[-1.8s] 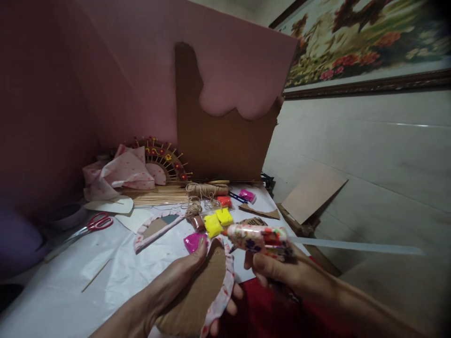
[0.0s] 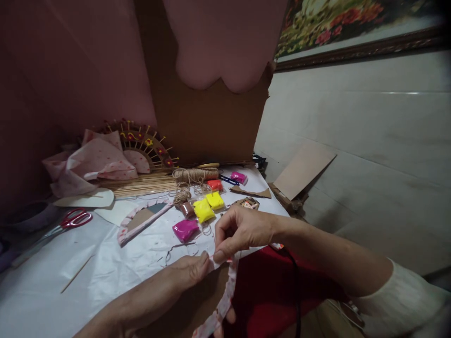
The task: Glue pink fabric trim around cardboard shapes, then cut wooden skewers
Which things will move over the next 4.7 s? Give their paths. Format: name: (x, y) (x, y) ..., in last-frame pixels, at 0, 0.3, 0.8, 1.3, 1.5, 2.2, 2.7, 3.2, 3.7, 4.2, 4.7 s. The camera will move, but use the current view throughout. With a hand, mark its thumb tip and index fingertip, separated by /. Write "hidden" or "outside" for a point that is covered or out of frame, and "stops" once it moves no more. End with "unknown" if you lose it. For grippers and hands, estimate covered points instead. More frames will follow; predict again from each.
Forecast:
cardboard semicircle with pink fabric trim: (201, 302) (196, 303) (183, 299) (183, 298) (184, 301) (189, 306) (188, 309) (189, 316) (186, 309) (184, 300) (183, 293)
right hand: (217, 262)/(223, 256) (219, 264)/(222, 258) (223, 226)/(202, 242) (219, 251)/(205, 240) (218, 251)/(209, 246) (220, 250)/(221, 259) (208, 249)/(216, 256) (216, 269)/(221, 263) (216, 258)/(215, 257) (212, 247)/(207, 242) (229, 218)/(215, 222)

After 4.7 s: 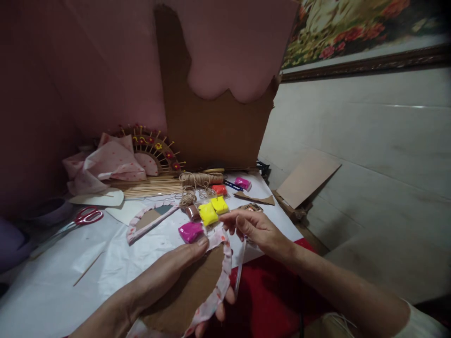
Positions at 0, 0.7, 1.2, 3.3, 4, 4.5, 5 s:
floral-patterned hot glue gun: (251, 216) (251, 216) (251, 216) (269, 215) (273, 242) (261, 237) (262, 238)
cardboard semicircle with pink fabric trim: (192, 289) (190, 284) (190, 284) (225, 232) (208, 269) (204, 275) (205, 278)
left hand: (211, 240)/(232, 301) (209, 231)/(230, 285) (207, 231)/(231, 286) (233, 201)/(243, 214) (216, 224)/(238, 254) (209, 227)/(239, 258) (209, 227)/(238, 260)
right hand: (236, 220)/(222, 224) (243, 240)/(239, 252) (237, 243)/(231, 253) (266, 226)/(266, 232) (269, 260)/(257, 262) (258, 256)/(249, 265) (258, 255)/(256, 275)

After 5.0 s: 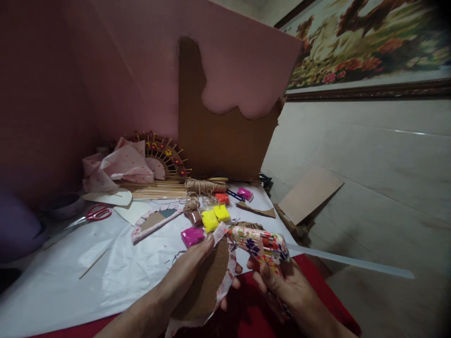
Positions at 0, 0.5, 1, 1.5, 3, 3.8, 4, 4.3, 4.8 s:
floral-patterned hot glue gun: (263, 244) (263, 245) (266, 245) (278, 225) (252, 232) stops
cardboard semicircle with pink fabric trim: (207, 280) (207, 280) (206, 278) (202, 271) (209, 284) (211, 284) (207, 282) stops
left hand: (214, 231)/(239, 266) (215, 232)/(237, 269) (214, 233)/(239, 267) (210, 227)/(233, 259) (216, 241)/(243, 288) (216, 239)/(243, 289) (216, 236)/(242, 285) (219, 236)/(242, 277) (220, 235)/(244, 285)
right hand: (258, 261)/(255, 282) (258, 261)/(250, 275) (260, 262)/(255, 274) (274, 244)/(275, 248) (247, 252)/(228, 239) (256, 265)/(225, 244) (284, 243)/(235, 233) (271, 269)/(231, 238) (246, 227)/(248, 234)

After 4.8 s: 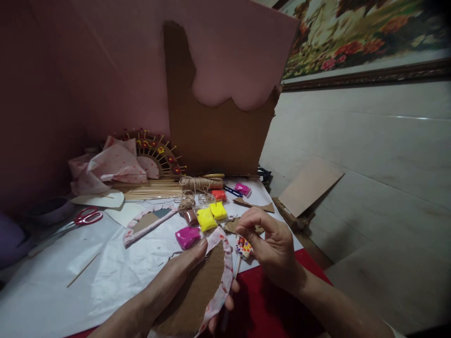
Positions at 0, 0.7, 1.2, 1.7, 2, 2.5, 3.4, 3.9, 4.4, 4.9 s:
cardboard semicircle with pink fabric trim: (199, 286) (208, 284) stops
left hand: (213, 236)/(239, 289) (223, 246)/(235, 289) (217, 239)/(237, 279) (219, 240)/(237, 285) (221, 241)/(238, 281) (218, 238)/(234, 274) (226, 236)/(236, 277) (219, 236)/(238, 274) (224, 238)/(236, 274) (222, 235)/(238, 276)
right hand: (239, 227)/(242, 234) (223, 245)/(217, 226) (222, 255)/(220, 220) (227, 249)/(218, 222) (224, 252)/(218, 224) (222, 249)/(219, 224) (219, 250)/(218, 228) (222, 251)/(217, 230) (220, 250)/(219, 228) (216, 250)/(215, 233)

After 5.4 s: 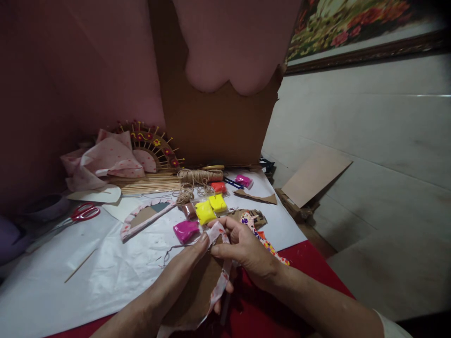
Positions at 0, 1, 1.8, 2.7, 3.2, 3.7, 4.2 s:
left hand: (217, 232)/(235, 266) (212, 235)/(230, 276) (212, 230)/(234, 285) (211, 234)/(234, 283) (207, 232)/(235, 288) (209, 229)/(235, 284) (211, 234)/(236, 263)

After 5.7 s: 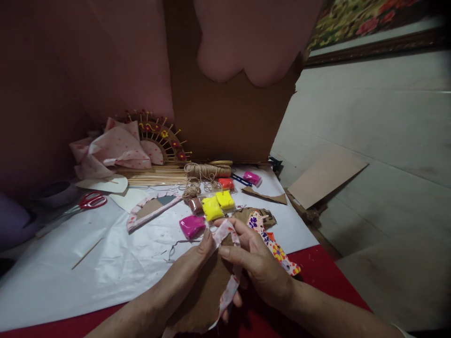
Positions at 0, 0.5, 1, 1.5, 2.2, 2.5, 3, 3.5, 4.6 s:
cardboard semicircle with pink fabric trim: (209, 282) (210, 281) (210, 284) (208, 281) (212, 293) (210, 288) (214, 292) (212, 286) (225, 241)
left hand: (217, 228)/(240, 284) (215, 229)/(247, 279) (219, 232)/(246, 279) (227, 248)/(237, 279) (234, 267)/(249, 293) (231, 261)/(247, 287) (233, 266)/(248, 295) (234, 260)/(247, 290) (222, 247)/(215, 241)
right hand: (220, 248)/(218, 232) (222, 247)/(216, 231) (217, 247)/(215, 232) (221, 263)/(216, 232) (218, 256)/(216, 229) (226, 251)/(220, 226) (219, 252)/(217, 223) (229, 238)/(221, 221) (259, 226)/(241, 206)

